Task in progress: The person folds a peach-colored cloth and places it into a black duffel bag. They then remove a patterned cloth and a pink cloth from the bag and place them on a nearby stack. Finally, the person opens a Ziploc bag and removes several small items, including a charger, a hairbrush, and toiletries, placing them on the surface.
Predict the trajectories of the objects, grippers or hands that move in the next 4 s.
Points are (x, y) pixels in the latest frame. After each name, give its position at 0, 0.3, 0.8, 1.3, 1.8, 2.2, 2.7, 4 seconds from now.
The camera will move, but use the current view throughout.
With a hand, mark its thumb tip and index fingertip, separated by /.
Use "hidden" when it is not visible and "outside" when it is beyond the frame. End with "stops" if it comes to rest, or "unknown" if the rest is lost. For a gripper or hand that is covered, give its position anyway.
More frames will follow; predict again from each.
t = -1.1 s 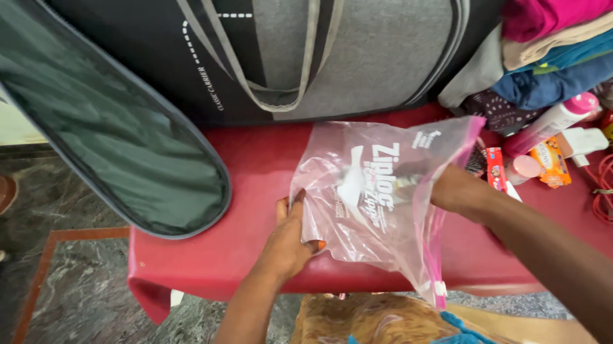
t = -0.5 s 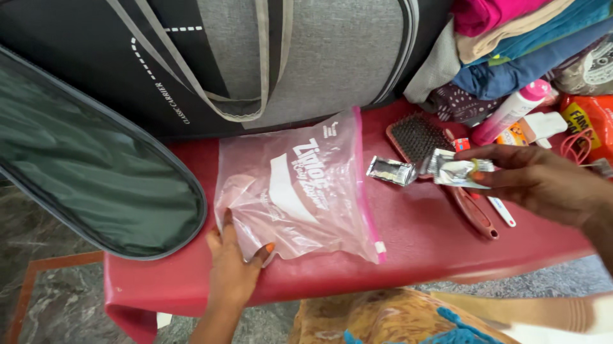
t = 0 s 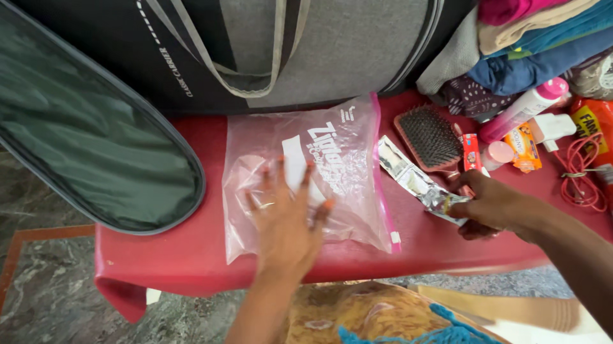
clear Ziploc bag with pink zipper: (306, 179) (301, 183) (294, 180) (299, 173) (289, 183) (292, 187) (278, 191) (262, 178)
strip of silver foil sachets: (420, 183) (402, 177) (390, 162) (370, 142) (349, 145) stops
left hand: (329, 204)/(305, 165) (350, 211)/(330, 175) (291, 210)/(275, 178) (241, 178)/(222, 151) (259, 178)/(244, 148) (243, 137)/(238, 123) (198, 136)/(181, 134) (265, 208)/(247, 175)
right hand: (448, 211)/(452, 194) (410, 192)/(415, 168) (400, 179)/(415, 164) (368, 157)/(384, 117) (303, 161)/(309, 135) (297, 143)/(295, 126) (332, 111)/(323, 104) (304, 206)/(314, 168)

